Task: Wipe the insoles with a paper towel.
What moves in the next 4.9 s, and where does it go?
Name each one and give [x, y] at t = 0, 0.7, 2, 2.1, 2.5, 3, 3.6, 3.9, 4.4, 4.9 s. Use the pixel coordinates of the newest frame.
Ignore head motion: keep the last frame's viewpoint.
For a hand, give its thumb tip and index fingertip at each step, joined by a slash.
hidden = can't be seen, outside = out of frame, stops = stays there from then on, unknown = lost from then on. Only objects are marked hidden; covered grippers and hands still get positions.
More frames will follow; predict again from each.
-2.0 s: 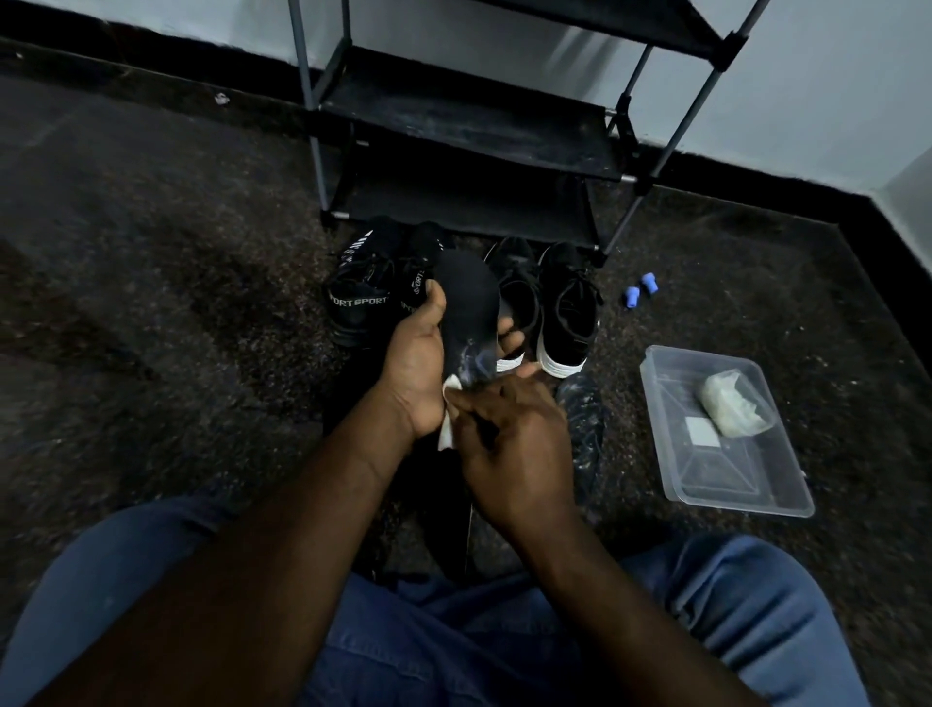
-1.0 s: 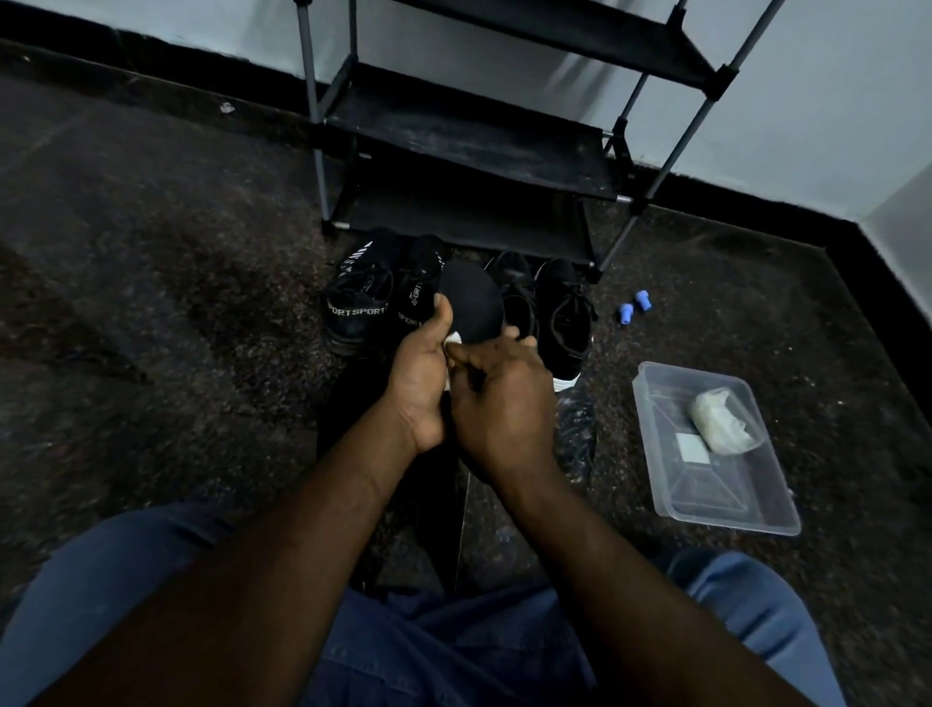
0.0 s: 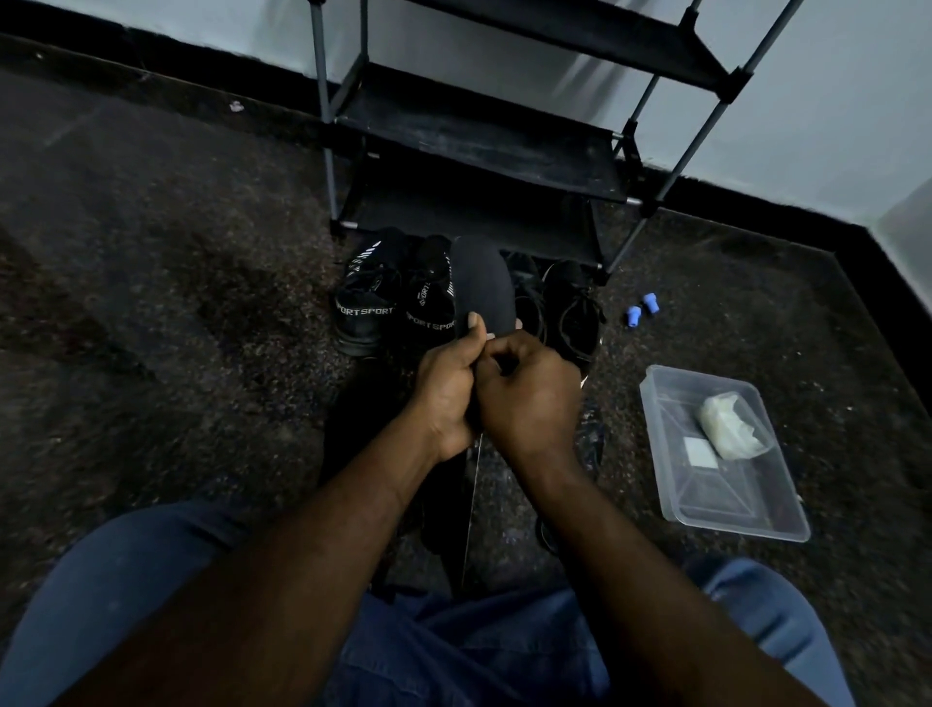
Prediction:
black insole: [485, 324] [493, 339] [488, 339] [488, 335] [493, 341] [493, 345] [489, 362] [505, 349] stops
white paper towel: [518, 343] [519, 331] [516, 326] [509, 332] [516, 323] [527, 326] [512, 393] [519, 381] [531, 336] [517, 358]
left hand: [481, 317]/[513, 339] [485, 316]/[521, 325] [481, 316]/[523, 326] [476, 310]/[521, 322] [484, 318]/[518, 324] [484, 309]/[525, 327] [483, 310]/[512, 333] [501, 326]/[542, 354] [498, 323]/[530, 347] [490, 326]/[527, 346]
right hand: [487, 350]/[482, 351] [529, 333]/[522, 336] [524, 334]/[519, 332] [518, 340]/[512, 338] [523, 327]/[519, 327] [541, 325]/[531, 325] [515, 379]/[514, 381] [530, 368]/[526, 370] [549, 343]/[539, 324] [530, 365]/[521, 359]

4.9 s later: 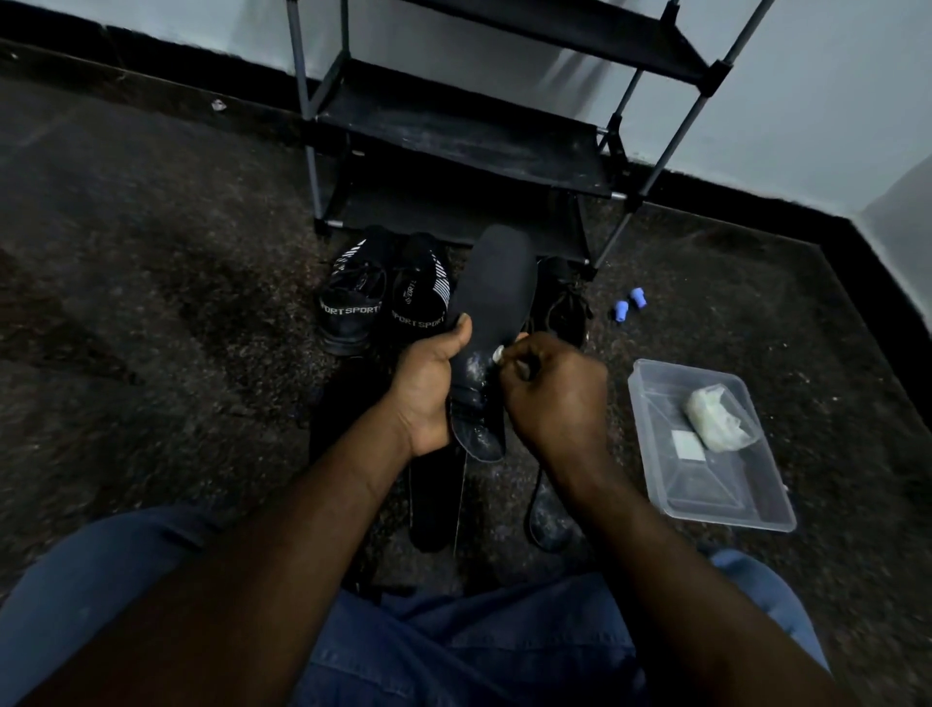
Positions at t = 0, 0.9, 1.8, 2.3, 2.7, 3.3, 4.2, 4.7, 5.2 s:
black insole: [485, 344] [486, 349] [490, 328] [492, 330] [494, 333] [484, 328] [460, 323] [460, 315] [468, 328]
white paper towel: [499, 354] [481, 374] hidden hidden [499, 348] [473, 356] [467, 337] [447, 352] [486, 348]
left hand: [472, 322]/[510, 342] [465, 325]/[513, 353] [476, 326]/[508, 353] [479, 322]/[509, 351] [480, 326]/[513, 348] [468, 322]/[504, 347] [446, 309]/[489, 328] [439, 309]/[486, 328] [450, 313]/[495, 327]
right hand: [513, 361]/[504, 355] [494, 381]/[489, 376] [490, 361]/[483, 359] [491, 357]/[486, 356] [508, 354]/[504, 352] [482, 364]/[477, 363] [477, 345]/[472, 343] [459, 361]/[453, 358] [494, 354]/[489, 353]

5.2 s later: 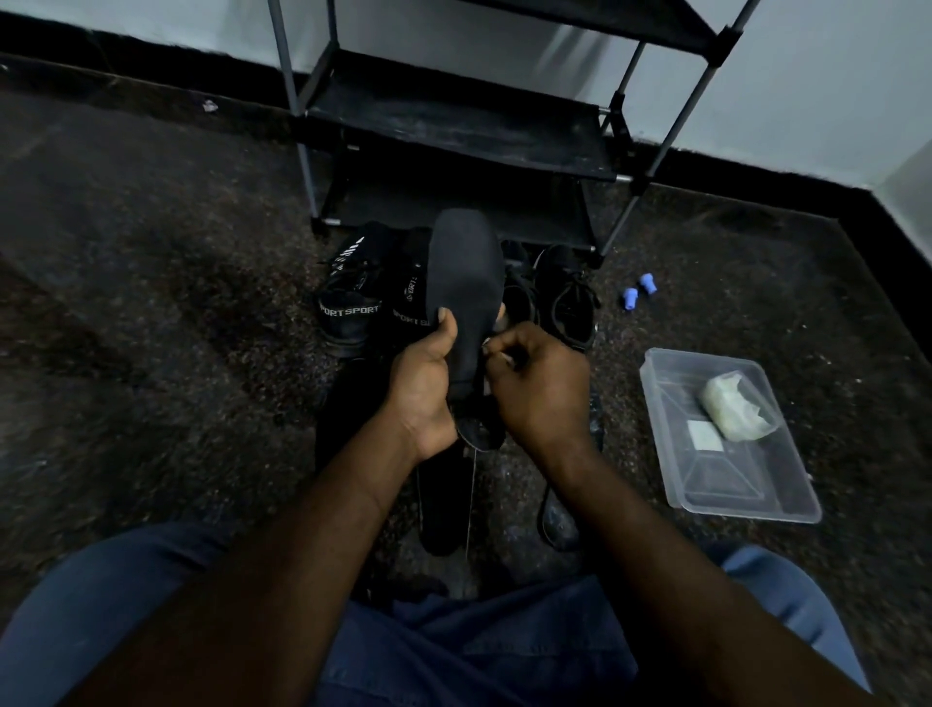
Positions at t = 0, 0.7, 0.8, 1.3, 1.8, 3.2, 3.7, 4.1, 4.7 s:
black insole: [469, 327] [473, 333] [475, 323] [468, 333] [472, 317] [476, 312] [484, 331] [488, 343] [511, 340]
white paper towel: [488, 347] [499, 357] [490, 364] [487, 350] [454, 364] [489, 335] [542, 346] [525, 378] [579, 314]
left hand: [449, 312]/[497, 323] [471, 312]/[489, 325] [464, 316]/[490, 328] [464, 313]/[488, 325] [458, 311]/[493, 332] [471, 320]/[502, 328] [470, 316]/[502, 322] [476, 320]/[504, 331] [496, 337]/[523, 333]
right hand: [497, 353]/[491, 352] [514, 340]/[512, 325] [502, 345]/[484, 337] [494, 361]/[482, 327] [465, 373]/[452, 365] [509, 340]/[496, 331] [546, 332]/[539, 325] [532, 378]/[529, 370] [594, 311]/[603, 298]

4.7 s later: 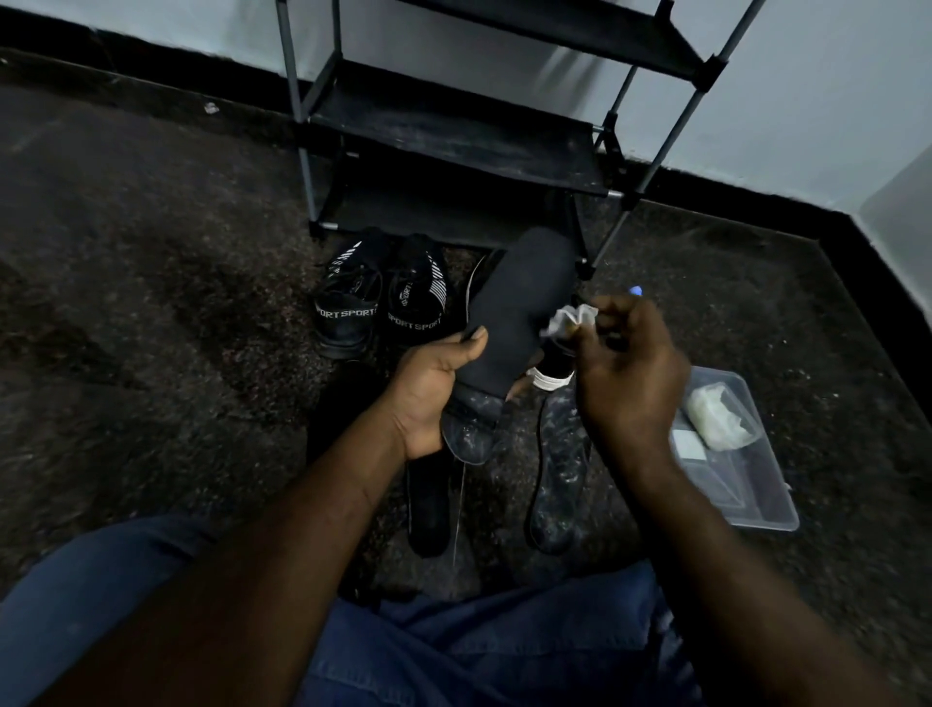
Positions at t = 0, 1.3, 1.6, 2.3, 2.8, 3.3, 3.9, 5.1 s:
black insole: [504, 344] [495, 343] [487, 342] [484, 347] [488, 345] [488, 346] [467, 343] [474, 338]
white paper towel: [569, 321] [516, 372] [513, 397] [539, 375] [509, 353] [495, 369] [452, 397] [464, 397]
left hand: [489, 340]/[515, 338] [475, 328]/[511, 345] [465, 322]/[501, 338] [473, 324]/[516, 331] [482, 321]/[527, 348] [469, 318]/[524, 343] [450, 310]/[508, 336] [452, 312]/[515, 349]
right hand: [584, 318]/[592, 305] [523, 372]/[527, 368] [532, 395]/[521, 390] [567, 372]/[566, 362] [518, 363]/[512, 339] [512, 374]/[506, 371] [467, 415]/[452, 387] [472, 413]/[459, 400]

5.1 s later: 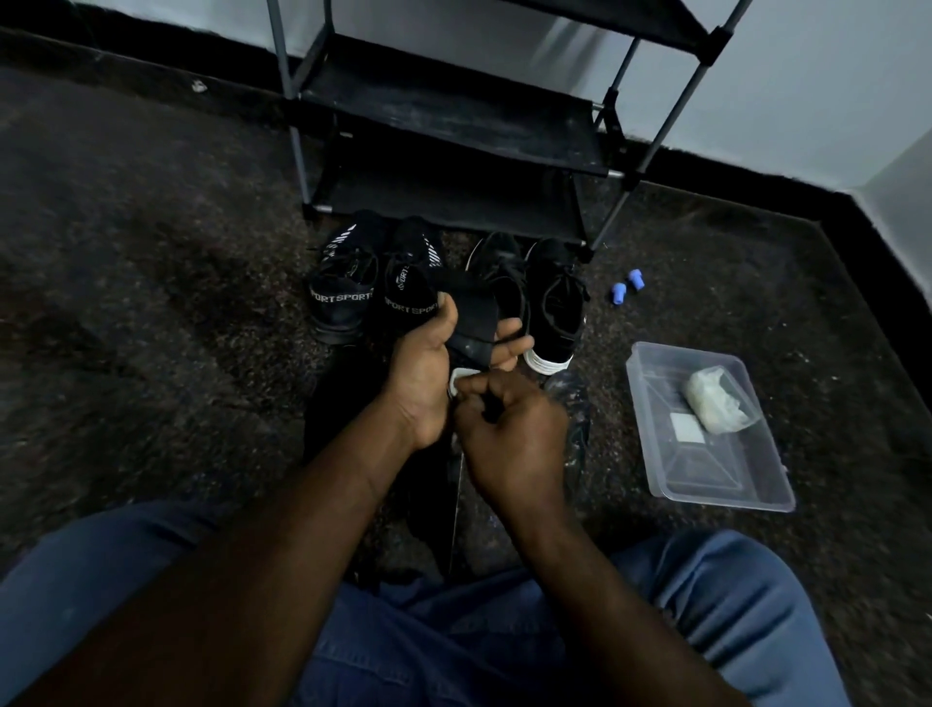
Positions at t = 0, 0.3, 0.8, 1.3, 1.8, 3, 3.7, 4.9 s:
black insole: [472, 321] [473, 321] [472, 298] [465, 299] [458, 308] [453, 298] [459, 289] [485, 267]
white paper towel: [462, 380] [461, 353] [458, 326] [461, 325] [467, 348] [444, 347] [515, 373] [491, 326]
left hand: [450, 294]/[513, 332] [444, 290]/[524, 328] [440, 292]/[499, 313] [445, 289]/[502, 312] [435, 288]/[494, 302] [427, 286]/[489, 298] [428, 287]/[477, 287] [466, 312]/[497, 309]
right hand: [470, 397]/[457, 383] [466, 375]/[456, 359] [469, 335]/[455, 319] [469, 342]/[455, 324] [473, 365]/[460, 344] [452, 364]/[436, 344] [528, 376]/[519, 364] [497, 334]/[487, 314]

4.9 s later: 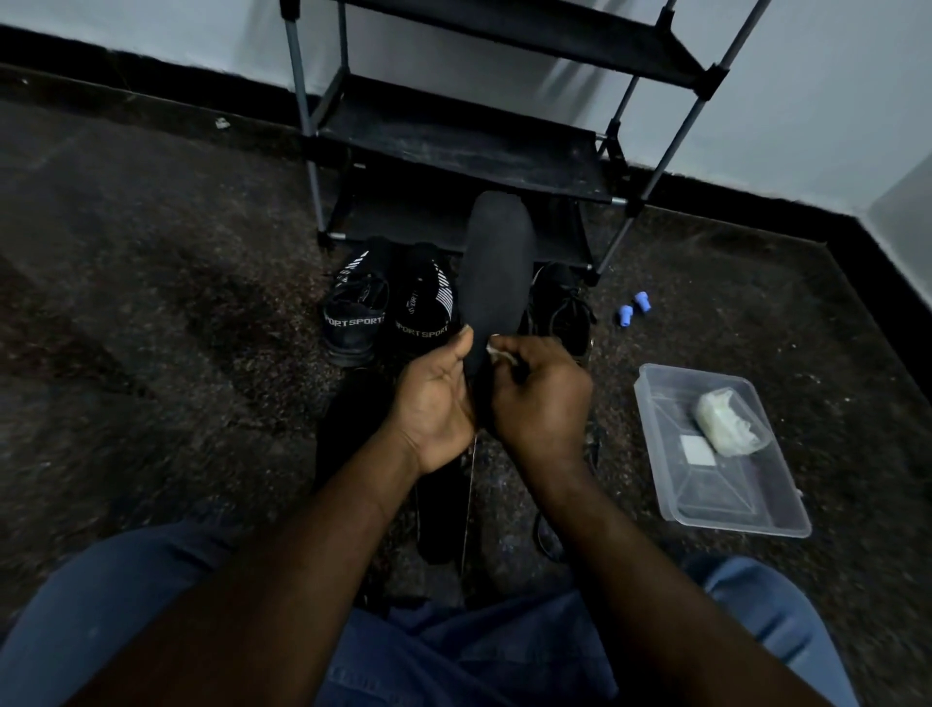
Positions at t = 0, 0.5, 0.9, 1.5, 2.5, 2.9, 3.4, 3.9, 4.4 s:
black insole: [494, 297] [498, 324] [512, 408] [502, 468] [515, 469] [520, 452] stops
white paper towel: [499, 351] [505, 430] [543, 443] [538, 464] [540, 454] [477, 430] [538, 389] [619, 431] [612, 434]
left hand: [475, 337]/[505, 334] [479, 356]/[496, 333] [485, 433]/[508, 395] [491, 472]/[473, 442] [488, 455]/[467, 437] [483, 476]/[468, 452] [487, 468]/[477, 442] [571, 421]/[538, 414] [573, 430]/[570, 421]
right hand: [506, 358]/[495, 339] [510, 417]/[511, 411] [567, 438]/[560, 424] [545, 463]/[559, 440] [544, 441]/[549, 441] [483, 439]/[481, 433] [548, 383]/[543, 379] [619, 431]/[617, 418] [608, 427]/[607, 425]

